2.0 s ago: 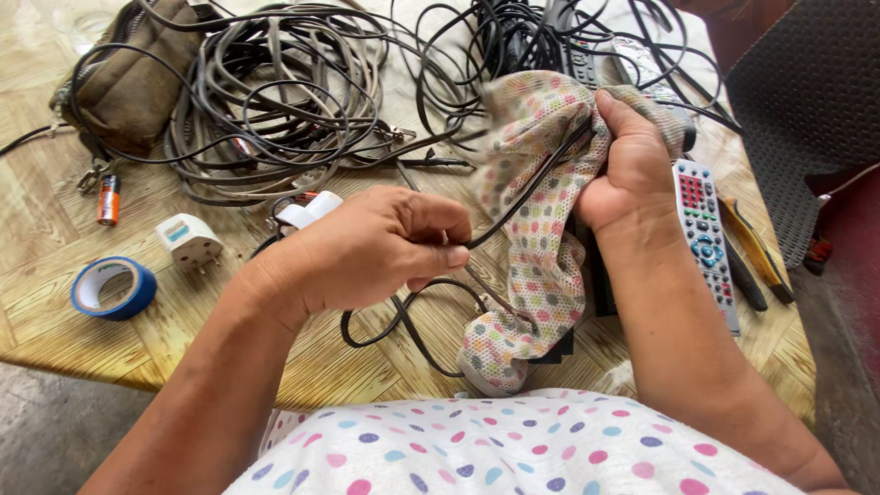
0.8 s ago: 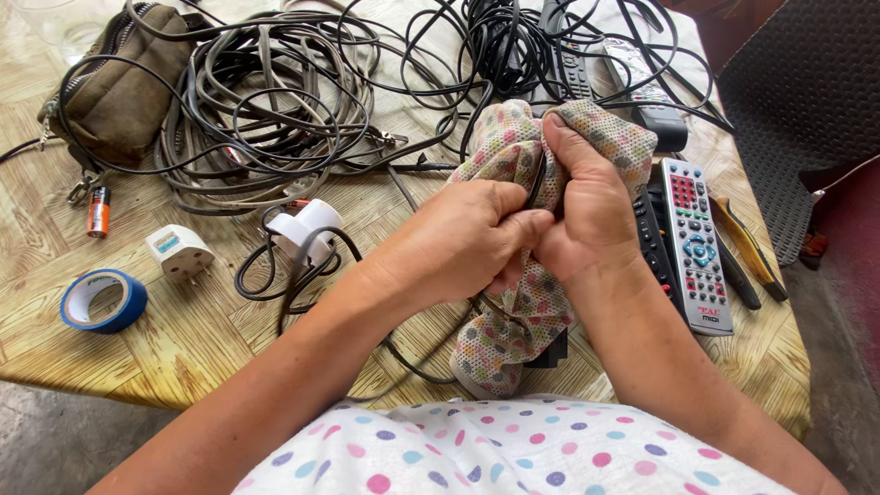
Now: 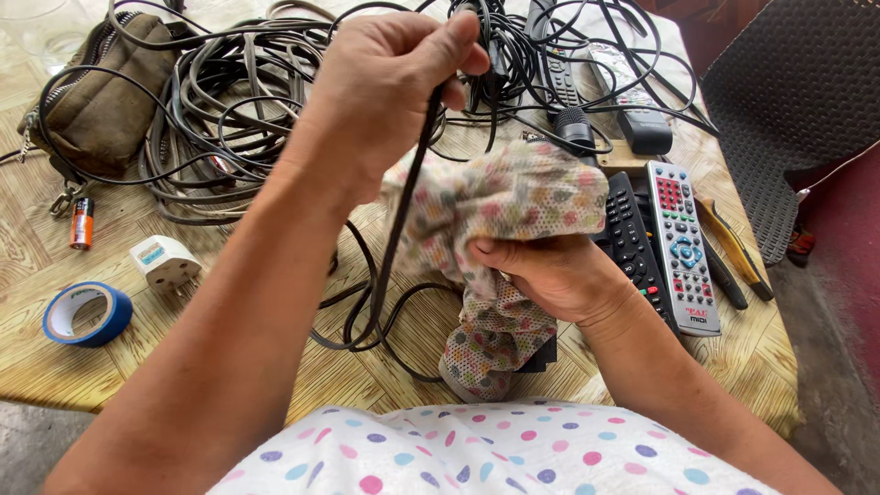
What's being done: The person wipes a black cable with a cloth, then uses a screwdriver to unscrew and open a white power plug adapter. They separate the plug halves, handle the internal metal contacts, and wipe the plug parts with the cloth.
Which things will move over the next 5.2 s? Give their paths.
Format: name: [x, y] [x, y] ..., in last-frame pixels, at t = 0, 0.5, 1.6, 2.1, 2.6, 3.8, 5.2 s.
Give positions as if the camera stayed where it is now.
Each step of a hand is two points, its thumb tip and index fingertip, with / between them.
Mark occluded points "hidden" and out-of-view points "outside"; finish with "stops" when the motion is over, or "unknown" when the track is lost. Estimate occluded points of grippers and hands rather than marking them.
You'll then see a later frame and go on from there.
polka-dot mesh cloth: [495, 227] [493, 211] [489, 224] [518, 216] [530, 210] [430, 193] [485, 125]
black cable: [399, 220] [430, 252] [377, 361] [400, 332] [428, 296] [384, 331] [390, 333]
white lamp socket: [287, 241] [287, 241] [287, 241] [287, 241] [287, 241] [347, 235] [338, 263]
left hand: [482, 7]/[494, 52] [508, 39]/[510, 67] [468, 203]/[452, 217] [447, 184]/[460, 184] [353, 254]/[300, 200] [371, 220]/[355, 185] [225, 243]/[190, 193]
right hand: [477, 241]/[472, 197] [437, 231]/[421, 206] [505, 168]/[497, 162] [567, 136]/[542, 134] [543, 111]/[550, 139] [454, 257]/[439, 225] [506, 111]/[546, 67]

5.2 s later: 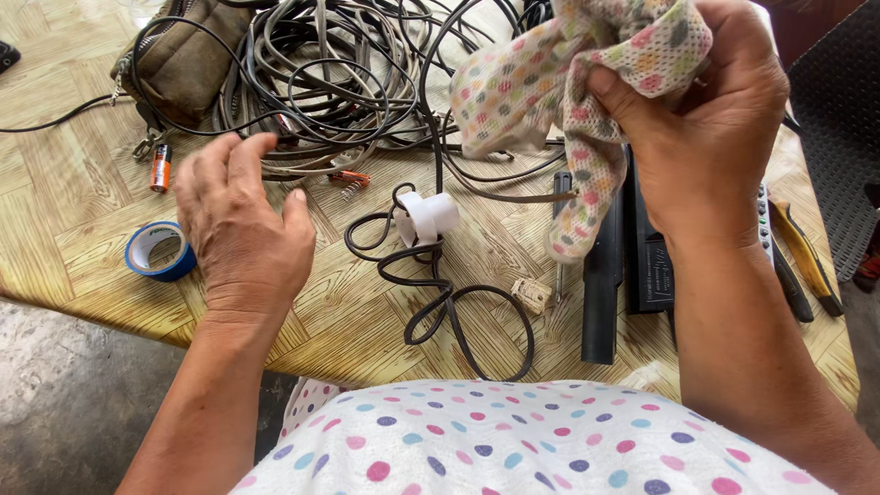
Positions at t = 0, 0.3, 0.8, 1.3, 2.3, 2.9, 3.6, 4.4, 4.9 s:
polka-dot mesh cloth: [577, 89] [504, 131] [522, 137] [552, 148] [539, 134] stops
black cable: [440, 300] [440, 300] [440, 300] [431, 312] [365, 246] stops
white power plug adapter: hidden [265, 201] [405, 160] [479, 213] [503, 232] [476, 203] [510, 194] [518, 189] [510, 193]
black-handled screwdriver: [561, 220] hidden hidden hidden hidden [551, 194] [640, 135] [666, 138] [654, 151]
left hand: [294, 198]/[269, 146] [285, 212]/[259, 156] [399, 170]/[382, 88] [511, 212]/[506, 196] [540, 251]/[546, 213] [475, 142]/[495, 168] [483, 151]/[528, 178] [482, 155]/[515, 168] [474, 157]/[523, 172]
right hand: [594, 80]/[646, 33] [504, 175]/[511, 101] [520, 196]/[526, 186] [549, 256]/[551, 228] [576, 203]/[566, 197] [542, 211]/[560, 182] [716, 97]/[693, 97] [735, 98]/[744, 96] [703, 111]/[725, 106]

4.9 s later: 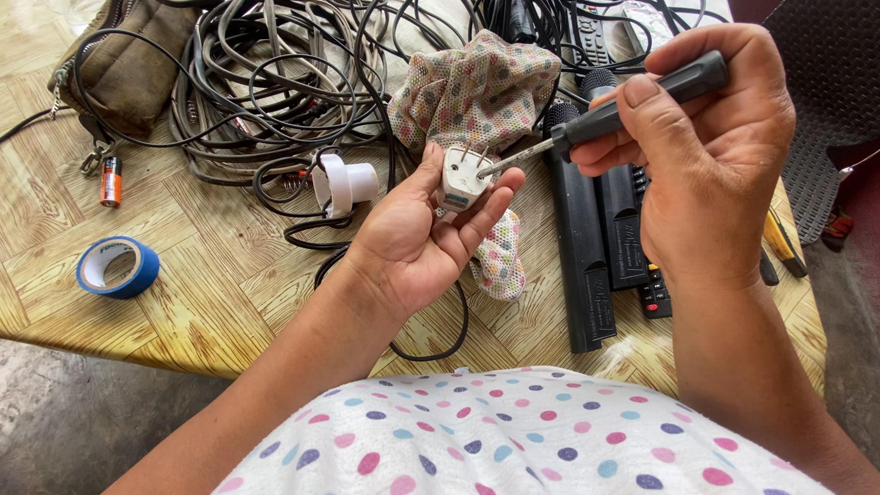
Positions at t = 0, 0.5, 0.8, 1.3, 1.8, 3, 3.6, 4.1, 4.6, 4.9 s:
white power plug adapter: [462, 179] [461, 183] [461, 194] [459, 194] [464, 202] [426, 215] stops
black-handled screwdriver: [591, 124] [584, 128] [569, 133] [564, 132] [575, 135] [545, 165] [528, 146] [530, 153] [532, 164] [535, 175]
left hand: [427, 144]/[478, 156] [431, 147]/[476, 164] [433, 157]/[472, 174] [428, 154]/[469, 171] [443, 160]/[466, 185] [404, 174]/[434, 192] [398, 177]/[426, 201] stops
right hand: [641, 80]/[662, 73] [618, 97]/[640, 80] [580, 94]/[618, 79] [566, 105]/[604, 68] [605, 88]/[619, 91] [569, 152]/[575, 122] [536, 102]/[554, 91] [551, 98]/[558, 107] [547, 150]/[553, 107] [551, 143]/[555, 132]

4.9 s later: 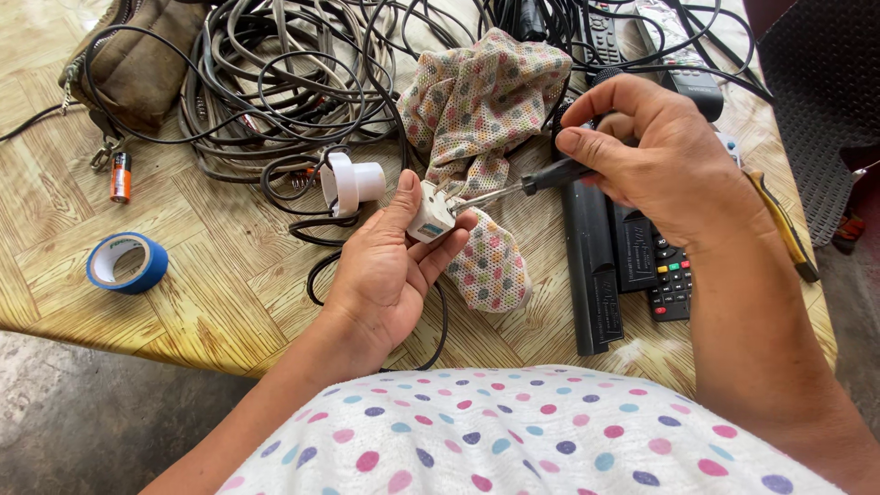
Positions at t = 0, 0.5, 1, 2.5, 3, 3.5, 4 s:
white power plug adapter: [432, 213] [436, 211] [436, 214] [478, 213] [432, 177] [434, 189] [427, 186]
black-handled screwdriver: [547, 176] [536, 140] [542, 153] [599, 160] [547, 146] [545, 159] [552, 200]
left hand: [405, 176]/[435, 197] [411, 174]/[439, 195] [412, 177]/[437, 201] [455, 171]/[484, 197] [414, 135]/[432, 158] [416, 152]/[431, 167] [403, 148]/[422, 167]
right hand: [565, 144]/[569, 132] [565, 115]/[574, 97] [560, 133]/[574, 78] [619, 126]/[620, 112] [565, 121]/[576, 99] [567, 131]/[564, 115] [561, 176]/[564, 169]

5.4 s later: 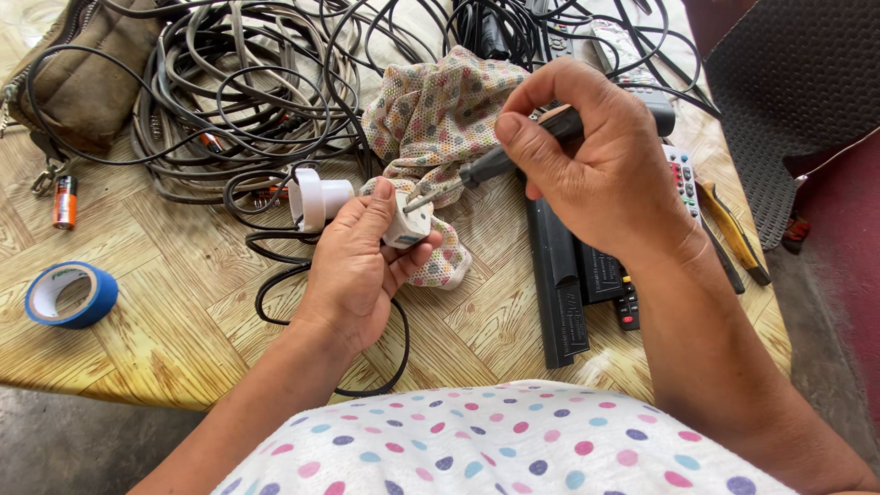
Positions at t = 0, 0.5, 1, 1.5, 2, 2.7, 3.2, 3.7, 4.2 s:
black-handled screwdriver: [492, 164] [476, 163] [484, 166] [478, 150] [480, 157] [476, 154] [483, 160] [479, 156] [476, 156]
right hand: [496, 124]/[507, 123] [490, 145]/[503, 124] [498, 123]/[498, 118] [499, 103]/[504, 109] [486, 128]/[501, 103] [486, 133]/[496, 103] [488, 106]/[490, 96] [483, 152]/[485, 109] [494, 132]/[496, 81]

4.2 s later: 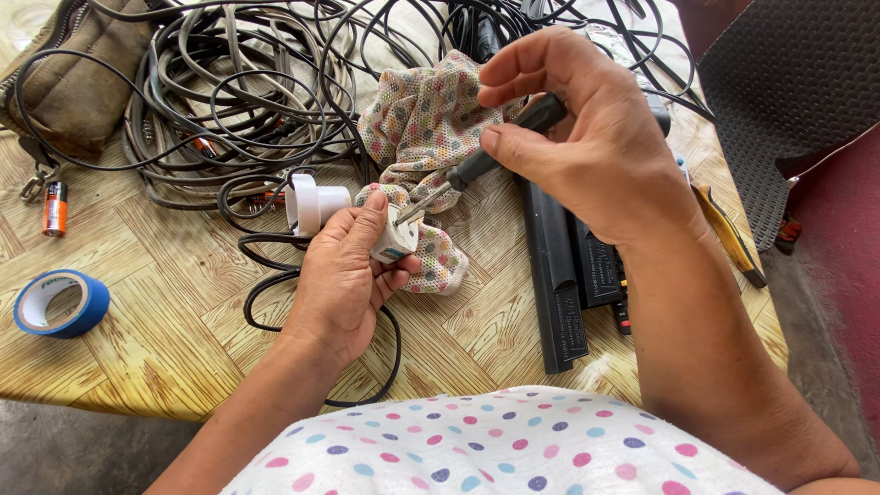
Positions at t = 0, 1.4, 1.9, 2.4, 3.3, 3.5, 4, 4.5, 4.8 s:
black-handled screwdriver: [477, 164] [464, 143] [477, 154] [481, 159] [487, 172] [489, 167] [482, 160] [476, 159] [483, 165]
right hand: [496, 139]/[498, 88] [476, 118]/[484, 81] [485, 111]/[492, 66] [490, 135]/[497, 65] [507, 148]/[502, 96] [503, 153]/[499, 89] [501, 144]/[507, 79] [484, 124]/[498, 74] [490, 125]/[505, 86]

